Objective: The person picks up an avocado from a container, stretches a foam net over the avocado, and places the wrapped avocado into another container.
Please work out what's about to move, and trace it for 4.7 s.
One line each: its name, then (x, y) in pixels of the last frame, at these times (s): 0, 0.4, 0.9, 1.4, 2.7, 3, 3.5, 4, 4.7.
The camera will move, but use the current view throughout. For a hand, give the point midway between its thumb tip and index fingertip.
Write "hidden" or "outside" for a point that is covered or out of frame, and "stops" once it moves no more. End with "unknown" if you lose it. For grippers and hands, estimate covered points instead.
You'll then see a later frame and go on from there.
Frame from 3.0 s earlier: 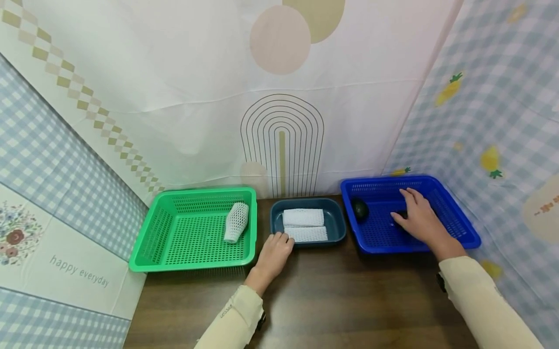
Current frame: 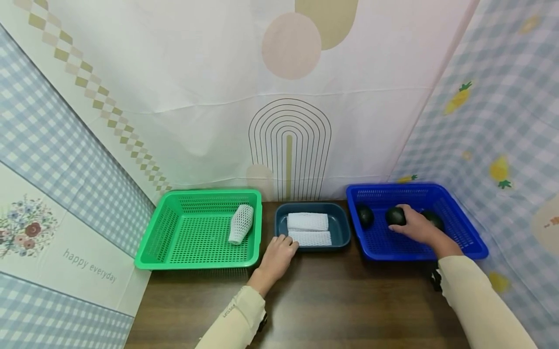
dark green avocado: (397, 216) (386, 226) (363, 242) (337, 263) (327, 273) (329, 274) stops
right hand: (394, 215) (382, 222) (358, 238) (334, 262) (327, 270) (327, 271) (327, 271) (330, 267) (336, 244)

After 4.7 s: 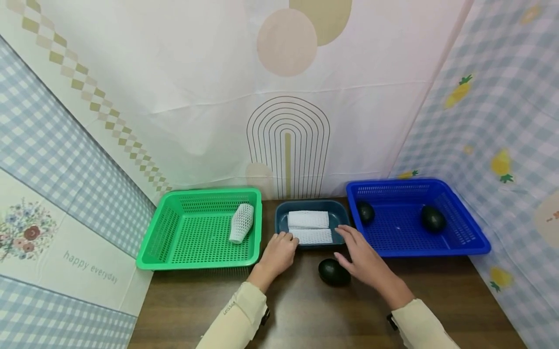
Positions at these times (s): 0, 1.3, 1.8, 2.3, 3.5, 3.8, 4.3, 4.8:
white foam net sleeve: (308, 219) (311, 219) (311, 211) (318, 209) (325, 221) (328, 222) (318, 232) (316, 236)
left hand: (297, 244) (304, 217) (300, 209) (303, 207) (325, 219) (328, 221) (315, 216) (313, 222)
right hand: (337, 241) (331, 229) (337, 219) (339, 216) (333, 228) (332, 230) (332, 237) (330, 244)

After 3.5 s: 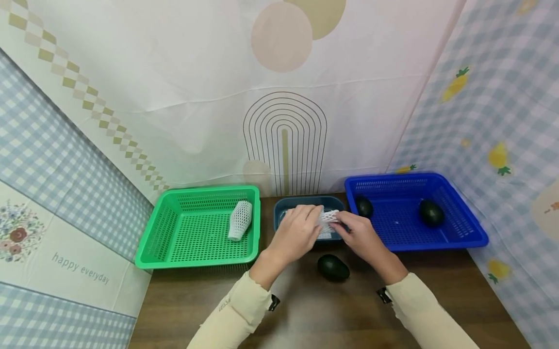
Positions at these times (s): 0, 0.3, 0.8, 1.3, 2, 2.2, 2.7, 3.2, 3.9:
white foam net sleeve: (324, 217) (327, 219) (317, 229) (315, 233) (318, 234) (313, 231) (312, 235) (311, 234) (302, 231)
left hand: (323, 215) (327, 217) (313, 212) (312, 218) (316, 219) (308, 215) (313, 225) (312, 234) (296, 233)
right hand: (332, 224) (331, 226) (331, 233) (329, 240) (327, 229) (328, 235) (329, 235) (327, 229) (330, 257)

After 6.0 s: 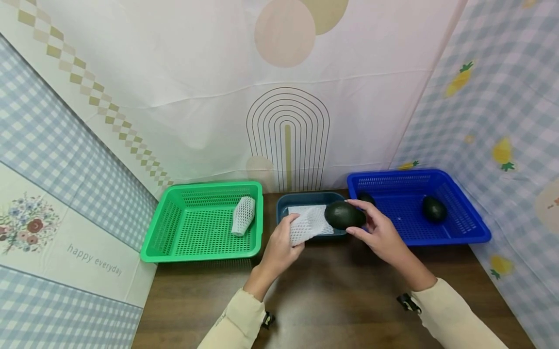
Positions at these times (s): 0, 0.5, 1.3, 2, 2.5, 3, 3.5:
dark green avocado: (344, 215) (336, 222) (327, 227) (320, 234) (315, 232) stops
white foam net sleeve: (307, 226) (311, 230) (315, 229) (317, 233) (314, 232) stops
left hand: (302, 227) (306, 228) (310, 227) (319, 232) (313, 231) (318, 232) (312, 229)
right hand: (349, 216) (337, 222) (330, 224) (327, 230) (331, 220) (324, 227) (334, 219)

